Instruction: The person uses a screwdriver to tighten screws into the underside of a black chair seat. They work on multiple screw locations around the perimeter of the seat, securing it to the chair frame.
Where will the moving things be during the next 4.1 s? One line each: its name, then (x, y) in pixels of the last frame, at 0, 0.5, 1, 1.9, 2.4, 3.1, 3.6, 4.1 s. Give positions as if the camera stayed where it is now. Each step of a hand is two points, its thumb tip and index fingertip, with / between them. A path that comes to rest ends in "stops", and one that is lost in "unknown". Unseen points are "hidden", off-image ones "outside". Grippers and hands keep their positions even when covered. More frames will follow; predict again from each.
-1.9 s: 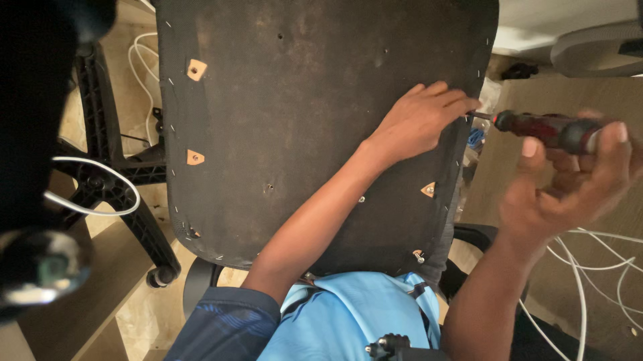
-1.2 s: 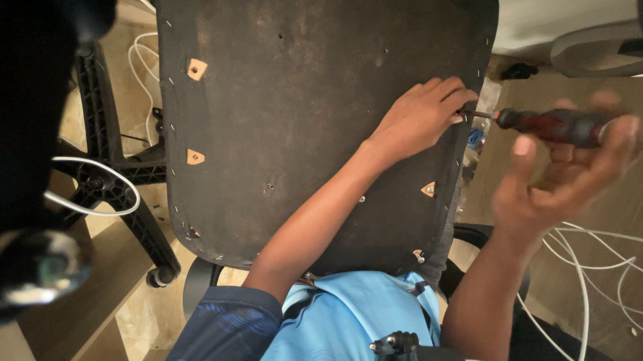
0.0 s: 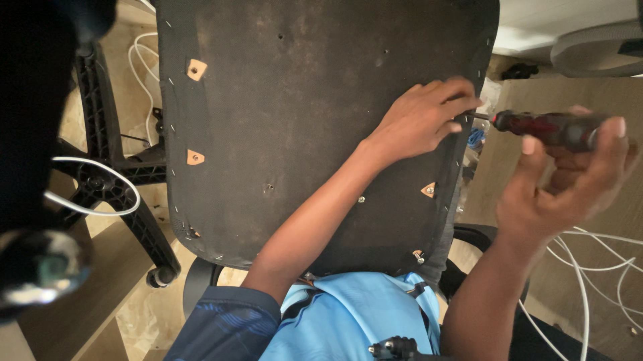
left hand: (454, 132)/(476, 104) (459, 130)/(474, 105) (457, 133)/(476, 102) (455, 113)/(472, 97) (461, 117)/(477, 96) (460, 127)/(465, 111) (460, 120)/(467, 109) (461, 119)/(471, 102)
right hand: (528, 142)/(611, 127) (532, 143)/(616, 125) (529, 141)/(603, 129) (538, 143)/(608, 131) (521, 143)/(603, 131) (513, 139)/(587, 129) (532, 145)/(603, 130) (519, 136)/(602, 131)

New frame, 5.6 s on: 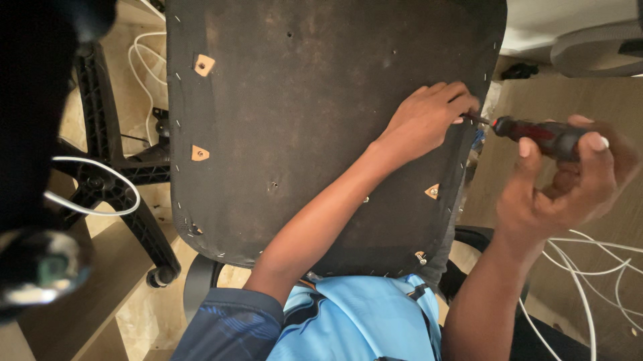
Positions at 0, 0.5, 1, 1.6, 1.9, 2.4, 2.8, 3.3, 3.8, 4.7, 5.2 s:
red and black screwdriver: (537, 133) (542, 131) (550, 132) (543, 127) (547, 130) (552, 132) (552, 131) (540, 134) (543, 137) (550, 135) (543, 136)
left hand: (461, 119)/(473, 110) (462, 117)/(476, 100) (454, 117)/(475, 106) (455, 127)/(472, 111) (447, 118)/(472, 113) (458, 129)/(470, 111) (457, 130)/(470, 111) (458, 129)/(472, 106) (461, 119)/(474, 100) (462, 117)/(478, 102) (459, 128)/(474, 107)
right hand: (527, 147)/(591, 138) (537, 146)/(597, 136) (532, 150)/(611, 139) (533, 146)/(602, 140) (527, 142)/(605, 141) (540, 154)/(620, 140) (544, 152)/(623, 138) (530, 147)/(605, 139) (533, 148)/(607, 145) (540, 154)/(604, 149) (539, 152)/(609, 142)

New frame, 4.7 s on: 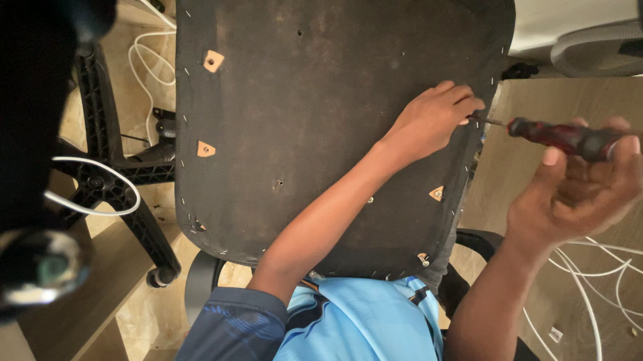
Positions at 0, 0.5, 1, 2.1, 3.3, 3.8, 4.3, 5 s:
red and black screwdriver: (558, 136) (550, 137) (529, 141) (547, 144) stops
left hand: (467, 118)/(484, 103) (464, 128)/(479, 107) (463, 123)/(473, 121) (453, 122)/(477, 113) (473, 126)/(485, 101) (365, 24)/(378, 11) (410, 34)/(418, 26) (362, 17)/(375, 9)
right hand: (547, 155)/(613, 151) (546, 154)/(618, 144) (544, 157)/(588, 154) (541, 157)/(606, 155) (536, 154)/(598, 149) (537, 147)/(603, 154) (526, 159)/(615, 153) (532, 147)/(617, 149)

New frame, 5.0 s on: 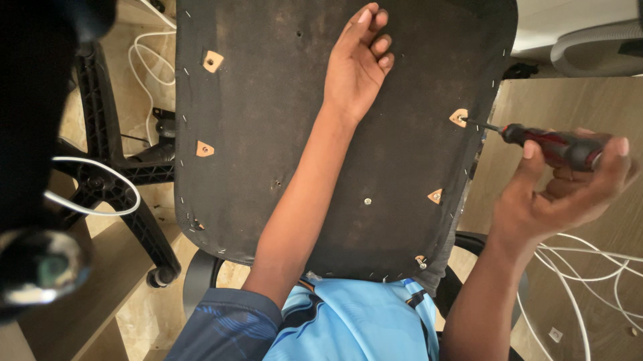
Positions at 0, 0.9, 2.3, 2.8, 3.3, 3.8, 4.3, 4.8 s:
right hand: (533, 149)/(618, 151) (530, 154)/(613, 154) (546, 157)/(622, 155) (537, 155)/(615, 159) (533, 147)/(620, 146) (535, 163)/(621, 159) (531, 146)/(613, 148) (543, 156)/(621, 159)

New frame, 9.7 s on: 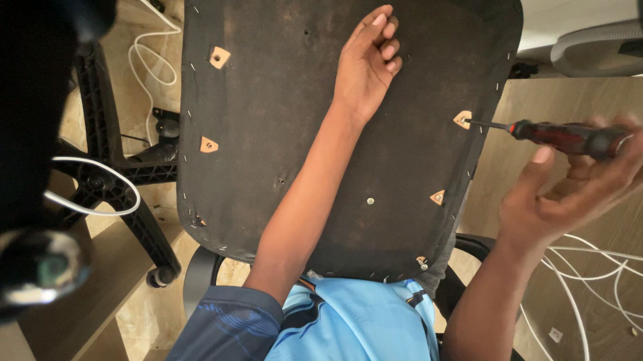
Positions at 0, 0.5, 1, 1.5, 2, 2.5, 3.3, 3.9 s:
red and black screwdriver: (561, 136) (560, 133) (549, 134) (556, 132) (555, 136) (553, 135) (556, 138) (529, 143)
right hand: (549, 159)/(624, 153) (552, 150)/(625, 140) (544, 146)/(619, 135) (546, 141)/(623, 139) (538, 143)/(623, 144) (540, 146)/(624, 148) (546, 148)/(628, 139) (500, 145)/(575, 149)

